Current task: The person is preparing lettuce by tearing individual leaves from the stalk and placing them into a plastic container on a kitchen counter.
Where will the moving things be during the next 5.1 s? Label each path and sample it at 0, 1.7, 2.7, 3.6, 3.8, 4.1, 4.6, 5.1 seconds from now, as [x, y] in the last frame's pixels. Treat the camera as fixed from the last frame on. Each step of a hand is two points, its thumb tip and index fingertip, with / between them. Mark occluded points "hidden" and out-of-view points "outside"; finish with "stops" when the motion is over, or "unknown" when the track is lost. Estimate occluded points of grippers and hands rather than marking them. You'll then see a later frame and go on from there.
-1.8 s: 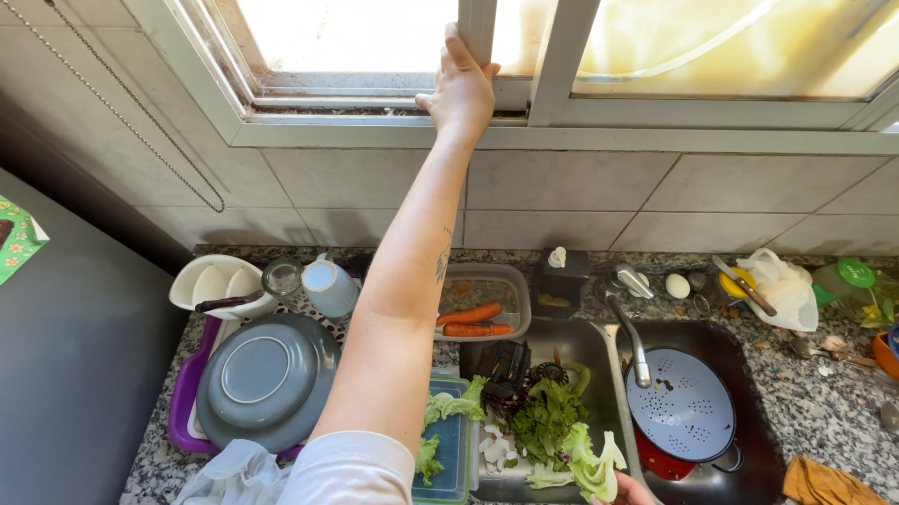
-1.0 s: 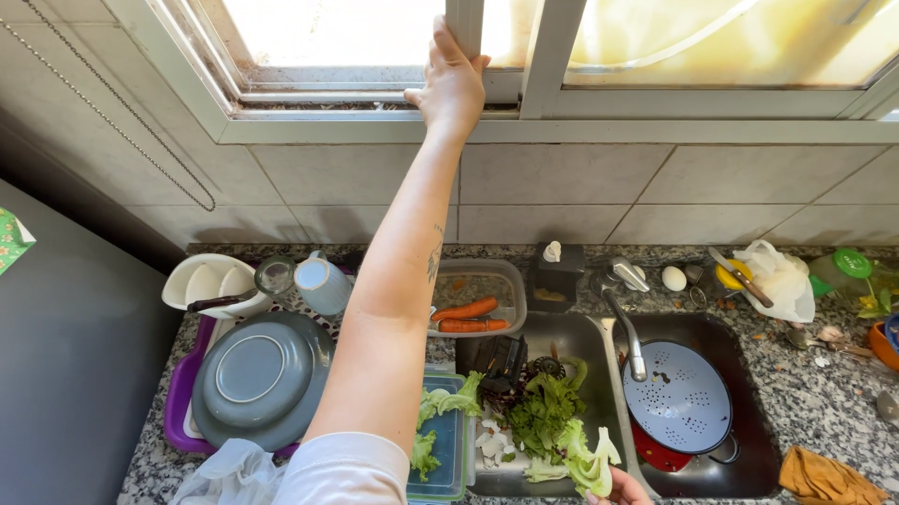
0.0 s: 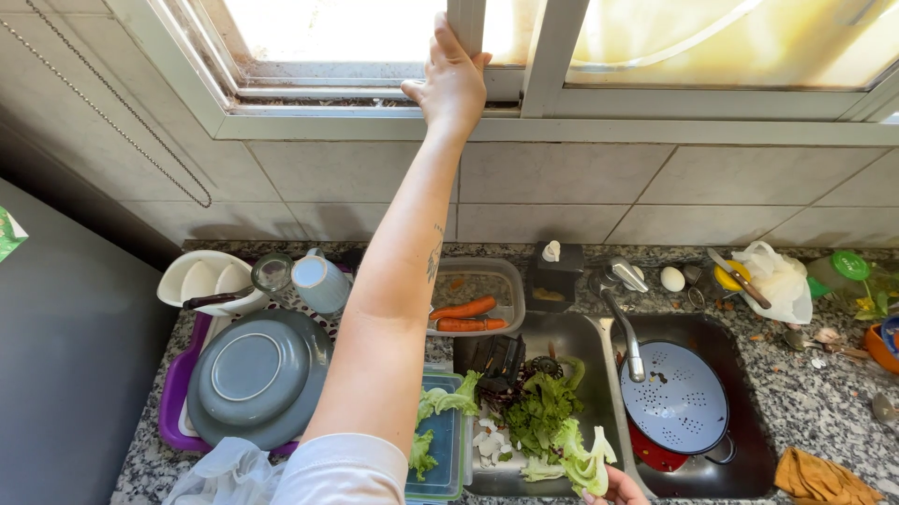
sliding window pane: [500, 35] [397, 70] hidden hidden hidden hidden hidden hidden
lettuce stalk with leaves: [584, 459] [588, 487] [701, 478] [684, 488] [685, 493] [709, 477] [684, 457] [707, 452]
left hand: [480, 53]/[441, 16] [278, 27]/[276, 99] outside outside/[665, 501] outside [602, 475]/[602, 485] [708, 484]/[675, 479] [666, 484]/[667, 476]
right hand: [581, 497]/[594, 466] outside/[600, 497] outside/[702, 462] [709, 495]/[686, 465] [707, 487]/[677, 461] [728, 474]/[704, 451] [703, 481]/[711, 481] [727, 479]/[713, 437]

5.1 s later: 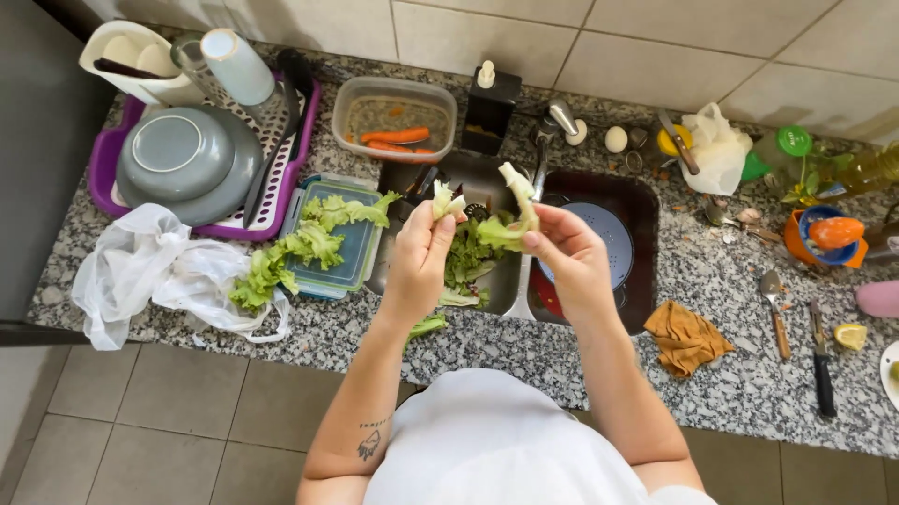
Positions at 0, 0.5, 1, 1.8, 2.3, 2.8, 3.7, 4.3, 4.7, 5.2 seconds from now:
lettuce stalk with leaves: [514, 213] [502, 232] [507, 207] hidden hidden hidden hidden hidden hidden hidden
narrow lettuce leaf: [372, 210] [372, 210] [372, 210] [372, 210] [355, 207] [414, 217] hidden hidden hidden hidden
pale lettuce leaf: [315, 244] [315, 244] [315, 244] [315, 244] [315, 244] [315, 244] [315, 244] [291, 243] [326, 231] [390, 331]
large frilly lettuce leaf: [263, 274] [263, 274] [263, 274] [263, 274] [263, 274] [263, 274] [263, 274] [263, 274] [263, 274] [279, 255]
left hand: [450, 213]/[465, 220] [505, 253]/[488, 247] [462, 281]/[459, 298] [428, 342]/[409, 317] [374, 311]/[367, 313] [321, 200]/[318, 193] [398, 270]/[389, 251] [272, 220]/[271, 209] [303, 232]/[303, 223] [267, 276]/[268, 271]
right hand: [522, 233]/[527, 204] [521, 232]/[507, 221] [522, 220]/[506, 223] [478, 278]/[475, 269] [359, 211]/[366, 204] [416, 207]/[419, 208] [452, 304]/[446, 292] [422, 266]/[427, 248] [348, 248]/[345, 242] [389, 334]/[383, 303]

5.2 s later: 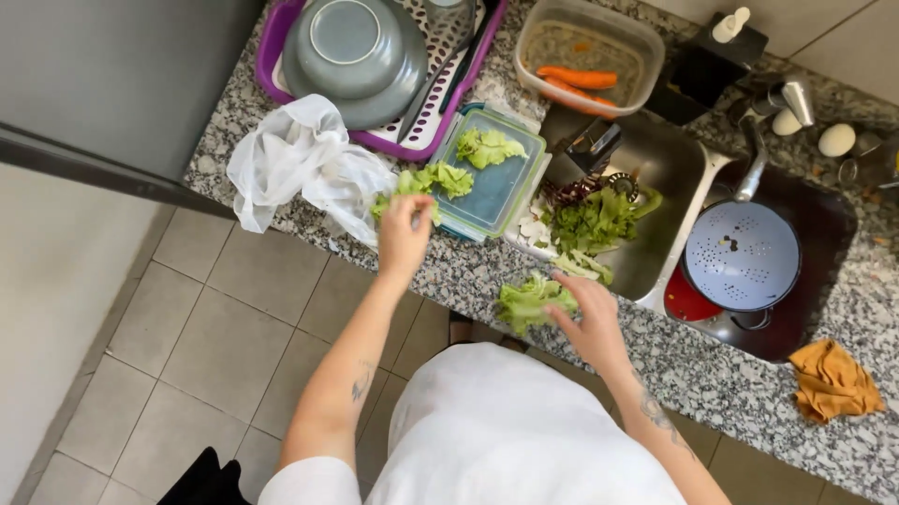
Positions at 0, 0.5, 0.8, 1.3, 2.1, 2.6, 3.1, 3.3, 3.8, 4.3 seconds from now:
large frilly lettuce leaf: [426, 184] [414, 138] [488, 161] [567, 205] [622, 241] [620, 235] [666, 258] [665, 255] [684, 256] [530, 296]
left hand: [432, 209]/[434, 203] [396, 142]/[402, 141] [471, 169]/[479, 161] [585, 220]/[580, 174] [604, 226]/[613, 220] [625, 210]/[635, 180] [649, 213]/[646, 158] [689, 278]/[713, 218] [668, 251]/[672, 250] [514, 243]/[521, 218]
right hand: [550, 303]/[554, 270] [564, 299]/[562, 285] [563, 250]/[560, 233] [597, 217]/[601, 207] [685, 222]/[674, 221] [659, 245]/[672, 249] [696, 247]/[711, 251] [691, 249]/[700, 249] [701, 247]/[725, 246] [535, 316]/[545, 273]

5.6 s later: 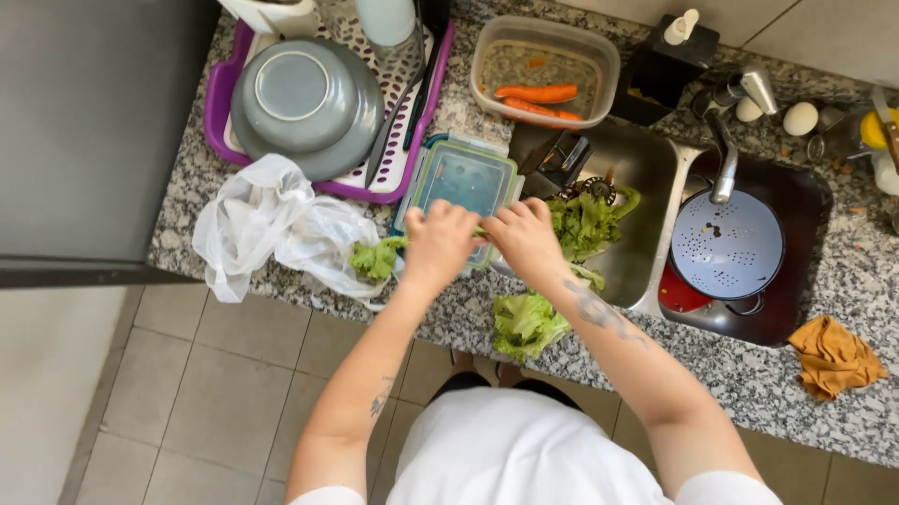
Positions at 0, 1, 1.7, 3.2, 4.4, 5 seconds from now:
bunch of lettuce leaves: [530, 323] [530, 323] [530, 323] [530, 323] [536, 314] [567, 325]
small lettuce leaf: [479, 231] [512, 312] hidden hidden hidden hidden
long lettuce leaf: [375, 258] [401, 242] [501, 257] [596, 296] hidden hidden
left hand: [481, 243]/[476, 223] [400, 243]/[393, 230] [493, 265]/[503, 263] [601, 322]/[601, 307] [524, 353]/[519, 338] [570, 324]/[569, 314]
right hand: [484, 237]/[493, 233] [515, 354]/[512, 296] [520, 245]/[518, 247] [634, 273]/[625, 271] [593, 341]/[592, 309] [571, 346]/[577, 324]

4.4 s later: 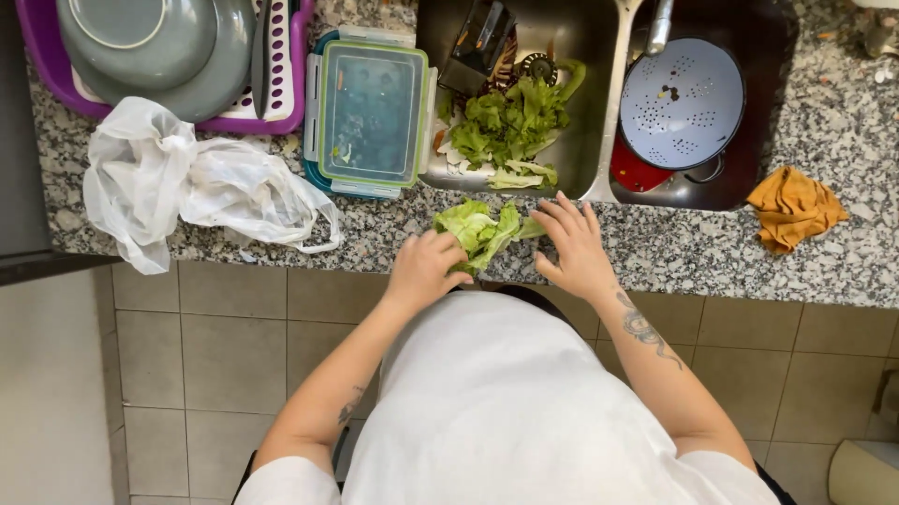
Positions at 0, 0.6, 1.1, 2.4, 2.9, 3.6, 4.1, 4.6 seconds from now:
bunch of lettuce leaves: [482, 231] [496, 243] [506, 248] [500, 235] [491, 235] [493, 236] [658, 197] [781, 289]
left hand: [470, 275]/[462, 261] [492, 241]/[491, 230] [485, 112]/[500, 107] [475, 214]/[468, 179] [475, 247]/[470, 214] [460, 242]/[455, 215] [481, 266]/[485, 262] [596, 215]/[595, 208]
right hand: [535, 250]/[531, 216] [498, 264]/[502, 239] [591, 192]/[587, 196] [537, 260]/[530, 232] [476, 271]/[466, 228] [491, 250]/[486, 226] [649, 184]/[643, 195] [799, 269]/[768, 281]

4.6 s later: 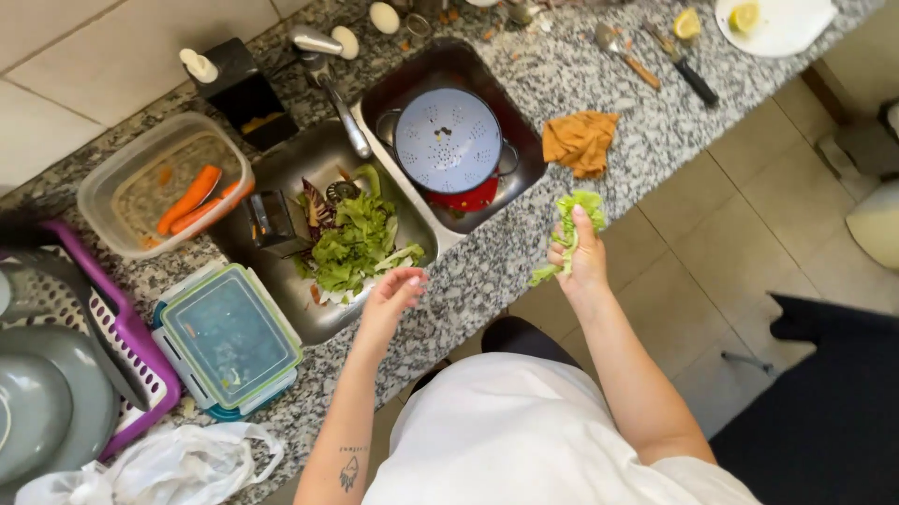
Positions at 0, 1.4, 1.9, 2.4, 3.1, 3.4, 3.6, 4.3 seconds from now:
bunch of lettuce leaves: [577, 224] [299, 336] [229, 395] [160, 444] outside outside outside outside
translucent white plastic bag: [77, 488] outside outside outside outside outside outside outside
crumpled white plastic bag: [190, 463] [190, 463] [190, 463] [190, 463] [190, 463] [190, 463] [190, 463] [259, 402]
left hand: [419, 279]/[421, 271] outside outside outside outside outside outside [221, 489]/[182, 461]
right hand: [574, 203]/[569, 224] [256, 361]/[277, 357] [166, 430]/[199, 442] outside outside outside outside [290, 391]/[261, 397]

